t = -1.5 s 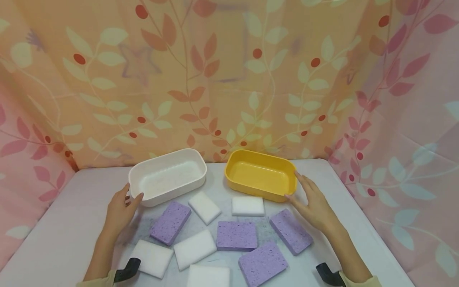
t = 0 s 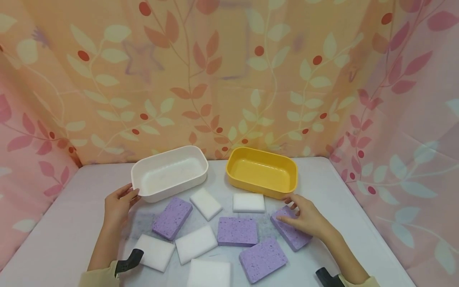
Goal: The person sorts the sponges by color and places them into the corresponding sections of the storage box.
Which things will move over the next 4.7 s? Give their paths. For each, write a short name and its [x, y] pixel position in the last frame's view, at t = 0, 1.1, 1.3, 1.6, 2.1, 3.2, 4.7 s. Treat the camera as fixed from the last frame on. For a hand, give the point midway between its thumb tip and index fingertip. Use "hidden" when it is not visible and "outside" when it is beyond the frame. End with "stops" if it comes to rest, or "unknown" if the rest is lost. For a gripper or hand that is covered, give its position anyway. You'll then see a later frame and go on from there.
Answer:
purple sponge: [291, 228] [291, 228] [291, 228] [290, 227] [287, 222] [269, 202] [237, 187]
right hand: [280, 211] [280, 221] [280, 220] [280, 219] [278, 214] [261, 194] [229, 180]

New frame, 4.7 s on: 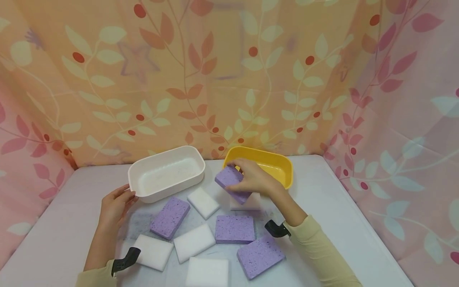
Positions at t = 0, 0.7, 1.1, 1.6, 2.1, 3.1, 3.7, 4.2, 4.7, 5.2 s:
purple sponge: [234, 185] [218, 175] [208, 170] [198, 167] [191, 164] [185, 164] [183, 172] stops
right hand: [225, 179] [209, 170] [199, 165] [189, 159] [182, 157] [177, 155] [178, 155] [183, 159] [187, 166] [193, 176]

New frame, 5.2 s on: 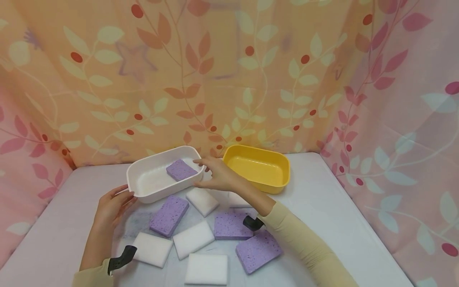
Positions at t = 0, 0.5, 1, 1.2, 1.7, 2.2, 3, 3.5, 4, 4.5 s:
purple sponge: [233, 226] [233, 226] [233, 226] [233, 226] [233, 226] [233, 226] [233, 227] [233, 227] [232, 223] [229, 215]
right hand: [192, 174] [205, 187] [214, 195] [219, 198] [225, 202] [226, 210] [226, 227] [229, 229] [228, 223] [226, 216]

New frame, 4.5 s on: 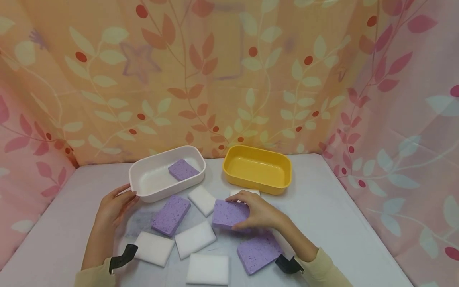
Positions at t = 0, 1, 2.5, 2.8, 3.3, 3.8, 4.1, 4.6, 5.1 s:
purple sponge: [232, 215] [214, 196] [189, 186] [183, 183] [175, 178] [167, 172] [161, 172] [157, 170] [155, 173]
right hand: [228, 216] [212, 196] [187, 183] [182, 181] [174, 176] [165, 170] [160, 170] [156, 169] [153, 172]

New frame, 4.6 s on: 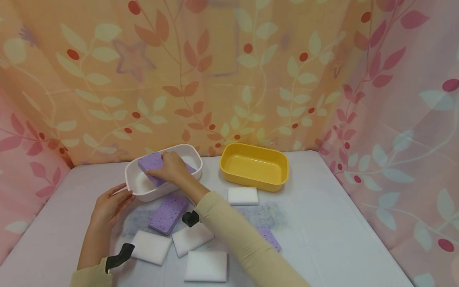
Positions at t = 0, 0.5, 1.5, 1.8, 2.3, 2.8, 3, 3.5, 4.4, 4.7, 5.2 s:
purple sponge: [153, 169] [151, 172] [151, 180] stops
right hand: [152, 168] [149, 171] [151, 168] [154, 166] [163, 163] [171, 169] [176, 172] [194, 174] [219, 201] [228, 211] [244, 227]

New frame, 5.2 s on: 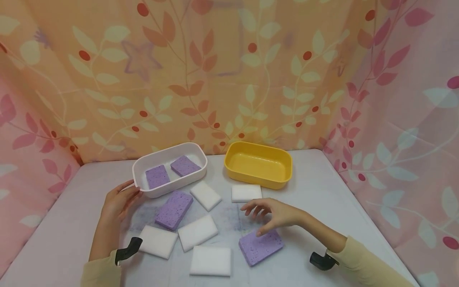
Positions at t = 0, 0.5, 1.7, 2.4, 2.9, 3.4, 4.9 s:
purple sponge: [261, 245] [261, 245] [257, 237] [243, 223] [234, 213] [225, 202] [206, 177]
right hand: [248, 223] [259, 241] [257, 236] [244, 223] [234, 213] [225, 202] [207, 177]

